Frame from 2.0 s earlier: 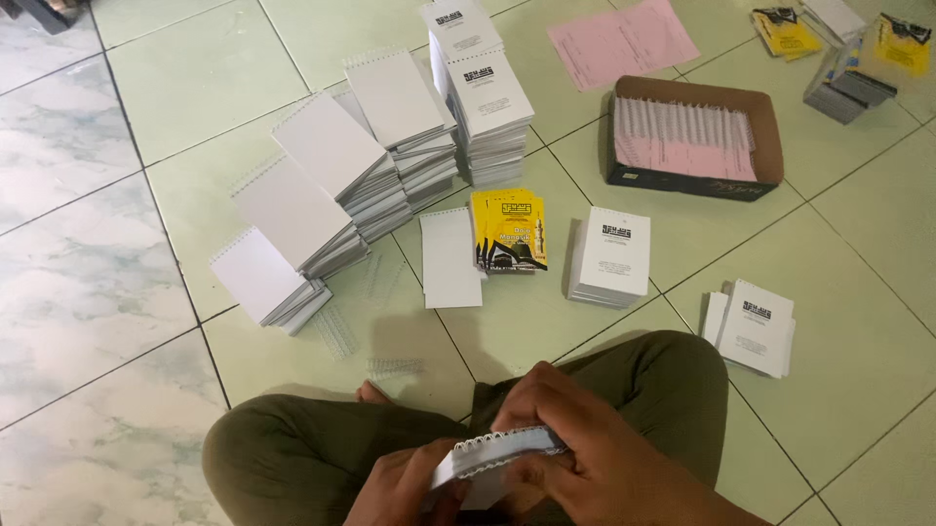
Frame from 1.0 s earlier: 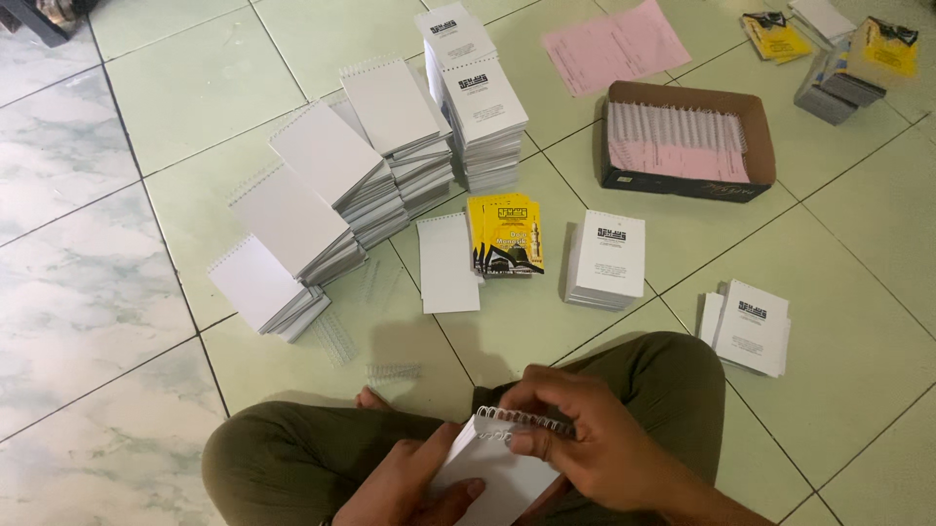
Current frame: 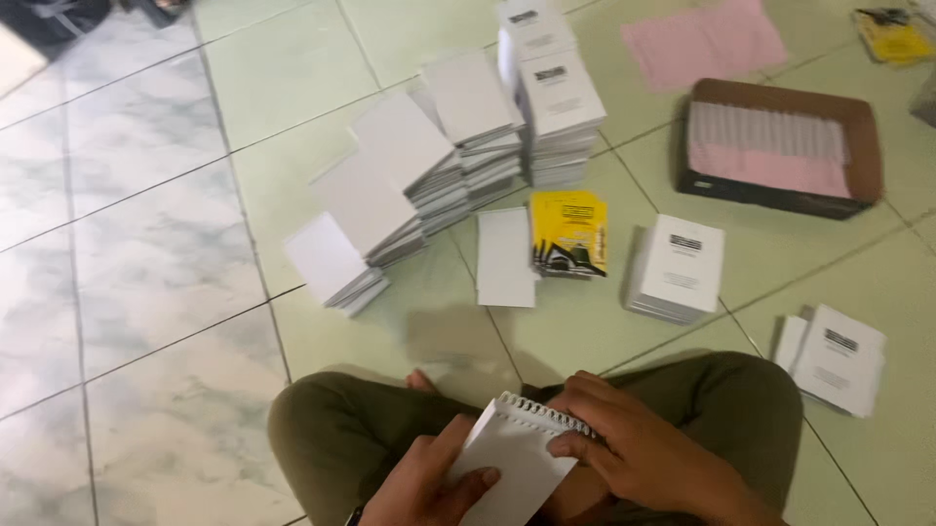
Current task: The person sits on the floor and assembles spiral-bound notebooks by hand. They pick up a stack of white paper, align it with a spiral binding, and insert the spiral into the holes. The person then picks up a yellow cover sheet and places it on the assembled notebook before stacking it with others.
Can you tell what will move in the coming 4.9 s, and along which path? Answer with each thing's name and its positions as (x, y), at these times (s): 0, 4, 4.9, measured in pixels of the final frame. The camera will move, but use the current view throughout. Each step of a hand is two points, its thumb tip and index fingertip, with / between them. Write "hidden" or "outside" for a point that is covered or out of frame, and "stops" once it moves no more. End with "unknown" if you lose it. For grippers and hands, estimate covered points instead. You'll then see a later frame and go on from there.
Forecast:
white spiral-bound notebook: (512, 465) (323, 262) (323, 262)
stack of white punched pages: (841, 358) (864, 336) (571, 322)
left hand: (497, 469)/(494, 443) (344, 344)/(346, 337) (540, 324)/(527, 295)
right hand: (550, 441)/(544, 436) (861, 377)/(854, 352) (574, 330)/(574, 302)

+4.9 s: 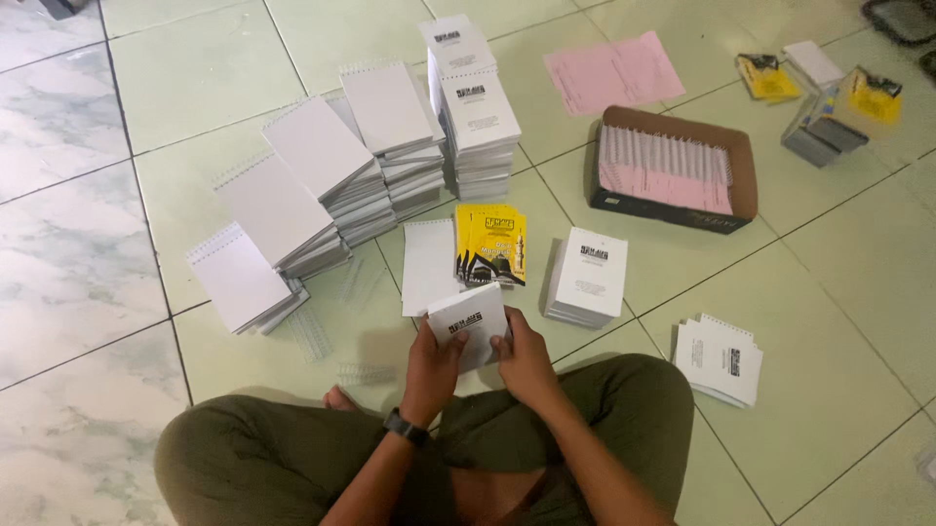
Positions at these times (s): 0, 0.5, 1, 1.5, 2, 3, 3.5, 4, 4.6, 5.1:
stack of white punched pages: (469, 326) (475, 323) (466, 324) (455, 317) (251, 298) (387, 333) (375, 319) (328, 308) (357, 324) (427, 327)
yellow cover sheet: (496, 247) (496, 247) (496, 247) (496, 247) (496, 247) (477, 240) (383, 316) (337, 306) (365, 323) hidden
blank white cover sheet: (429, 264) (429, 264) (429, 264) (429, 264) (429, 264) (429, 264) (429, 264) (425, 254) (392, 270) (432, 326)
left hand: (460, 332)/(448, 304) (459, 334)/(436, 299) (447, 337)/(444, 320) (433, 331)/(424, 304) (249, 312)/(229, 294) (379, 329)/(385, 314) (341, 310)/(373, 312) (315, 303)/(301, 293) (343, 313)/(339, 304) (414, 330)/(408, 316)
right hand: (494, 337)/(495, 310) (495, 334)/(493, 316) (494, 326)/(483, 339) (461, 343)/(462, 329) (357, 371)/(360, 359) (512, 272)/(490, 248) (401, 363)/(388, 334) (426, 300)/(419, 285) (410, 310)/(393, 292) (451, 333)/(447, 308)

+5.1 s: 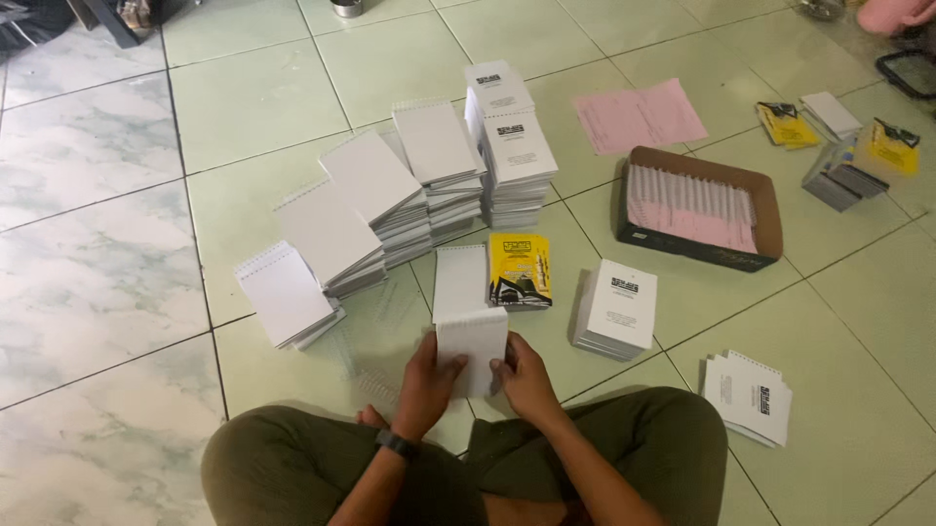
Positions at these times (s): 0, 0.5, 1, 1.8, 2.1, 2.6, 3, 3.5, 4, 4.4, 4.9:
stack of white punched pages: (471, 352) (490, 357) (488, 350) (490, 349) (490, 350) (403, 310) (330, 297) (396, 326) (460, 373) (463, 379) (466, 386)
blank white cover sheet: (471, 351) (490, 363) (489, 355) (491, 355) (491, 353) (403, 310) (329, 296) (395, 325) (458, 372) (462, 377) (464, 384)
white wire spiral binding: (402, 305) (402, 305) (402, 305) (402, 305) (402, 305) (394, 315) (388, 323) (459, 379) (472, 321) (478, 325) (487, 334)
left hand: (460, 354)/(453, 340) (477, 359)/(475, 347) (477, 355)/(474, 340) (474, 356)/(474, 344) (478, 355)/(470, 358) (404, 319)/(367, 306) (323, 305)/(310, 306) (386, 325)/(371, 292) (455, 375)/(442, 370) (455, 377)/(444, 370) (455, 383)/(448, 373)
right hand: (494, 359)/(489, 334) (509, 364)/(505, 359) (511, 360)/(505, 348) (512, 365)/(515, 342) (510, 367)/(510, 346) (448, 377)/(456, 339) (390, 341)/(389, 331) (461, 386)/(455, 368) (466, 333)/(467, 312) (477, 331)/(476, 313) (478, 343)/(484, 332)

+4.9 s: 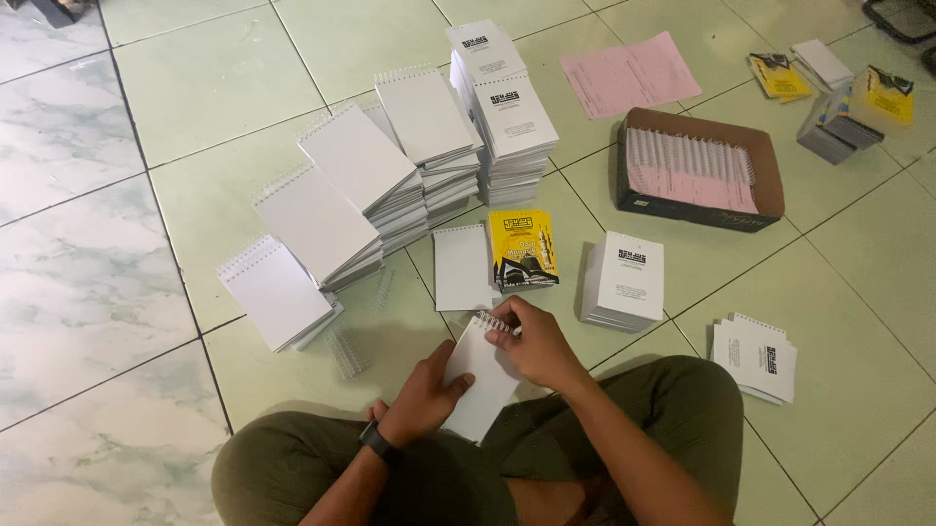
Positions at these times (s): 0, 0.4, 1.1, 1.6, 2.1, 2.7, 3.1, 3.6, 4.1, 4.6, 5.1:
stack of white punched pages: (480, 380) (488, 406) (486, 416) (490, 424) (487, 427) (482, 420) (483, 419) (482, 420) (482, 411) (471, 394) (471, 389)
blank white cover sheet: (480, 380) (488, 406) (486, 416) (490, 424) (487, 427) (482, 420) (483, 419) (482, 420) (482, 411) (471, 394) (471, 389)
white wire spiral binding: (497, 324) (507, 345) (520, 369) (527, 378) (522, 377) (514, 364) (514, 362) (514, 361) (510, 354) (497, 337) (501, 332)
left hand: (468, 378)/(460, 367) (482, 405)/(485, 349) (477, 409)/(486, 360) (479, 418)/(498, 370) (480, 418)/(498, 373) (477, 413)/(495, 369) (478, 415)/(496, 366) (478, 413)/(491, 355) (474, 402)/(487, 356) (467, 386)/(471, 346) (466, 381)/(467, 341)
right hand: (489, 335)/(495, 323) (492, 359)/(490, 339) (485, 354)/(493, 352) (501, 353)/(502, 362) (504, 354)/(502, 361) (496, 355)/(500, 358) (499, 360)/(505, 359) (501, 362)/(519, 366) (503, 362)/(524, 372) (499, 354)/(519, 356) (503, 352)/(526, 354)

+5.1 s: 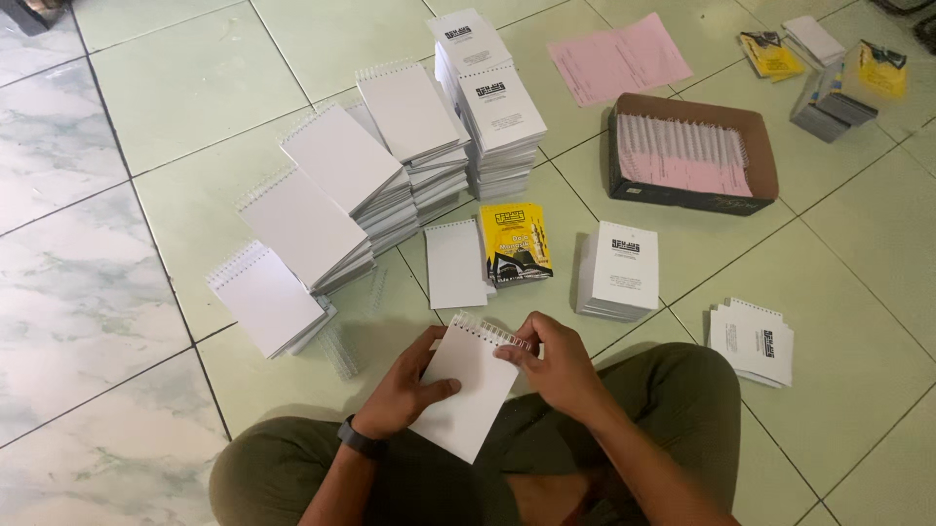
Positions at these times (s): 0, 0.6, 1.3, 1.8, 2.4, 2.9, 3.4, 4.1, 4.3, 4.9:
stack of white punched pages: (467, 390) (470, 398) (468, 402) (469, 403) (472, 407) (472, 402) (471, 400) (471, 404) stops
blank white cover sheet: (467, 390) (470, 398) (468, 402) (469, 403) (472, 407) (472, 402) (471, 400) (471, 404) stops
white wire spiral binding: (494, 332) (496, 339) (493, 341) (495, 341) (497, 346) (495, 347) (498, 350) (497, 353) (502, 354) (507, 354)
left hand: (461, 383)/(461, 342) (464, 390)/(466, 348) (465, 397)/(468, 352) (465, 398)/(473, 352) (464, 403)/(478, 360) (462, 399)/(472, 360) (458, 394)/(467, 356) (465, 398)/(469, 356) (468, 398)/(476, 357) (468, 407)/(484, 358)
right hand: (498, 352)/(521, 352) (502, 349)/(508, 352) (491, 349)/(496, 346) (485, 349)/(496, 347) (472, 348)/(484, 349) (473, 359)/(490, 346) (491, 371)/(510, 356) (505, 370)/(505, 347) (506, 371)/(510, 357) (485, 365)/(501, 353)

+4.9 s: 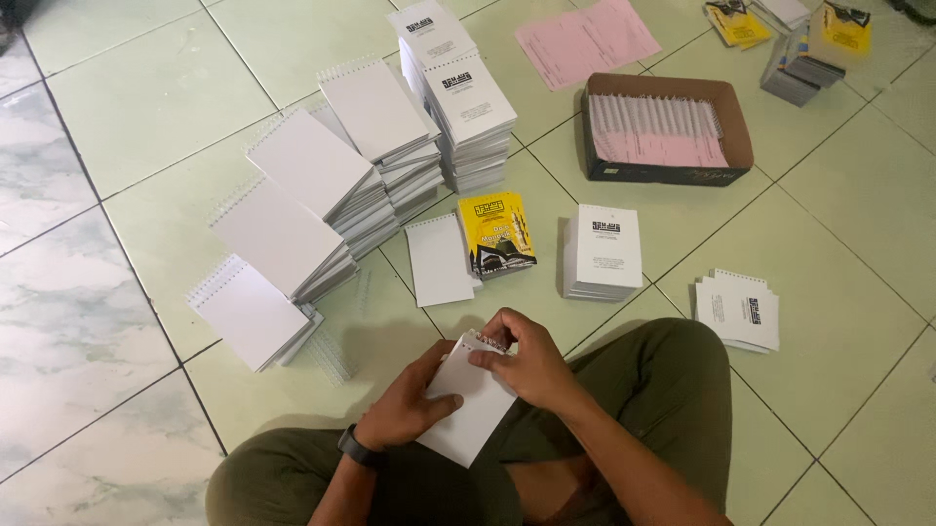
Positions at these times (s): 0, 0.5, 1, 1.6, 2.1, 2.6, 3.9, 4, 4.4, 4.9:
stack of white punched pages: (467, 400) (468, 405) (467, 412) (464, 412) (446, 356) (429, 358) (440, 351) (445, 351) (411, 379) (229, 313)
blank white cover sheet: (467, 400) (468, 405) (467, 412) (464, 412) (446, 356) (429, 358) (440, 351) (445, 351) (411, 379) (229, 313)
white wire spiral binding: (491, 343) (500, 360) (501, 361) (498, 360) (510, 337) (493, 344) (501, 328) (504, 317) (432, 318) (195, 277)
left hand: (457, 401)/(469, 350) (453, 403)/(466, 356) (458, 407)/(475, 363) (459, 405)/(464, 359) (412, 350)/(418, 326) (405, 345)/(393, 354) (409, 350)/(406, 350) (410, 359)/(408, 351) (391, 412)/(370, 393) (237, 341)/(204, 363)
right hand: (470, 357)/(485, 343) (481, 365)/(495, 363) (488, 376)/(505, 363) (495, 383)/(516, 376) (501, 333)/(496, 327) (488, 348)/(496, 346) (488, 319)/(495, 330) (489, 315)/(492, 319) (519, 326)/(500, 327) (516, 359)/(509, 359)

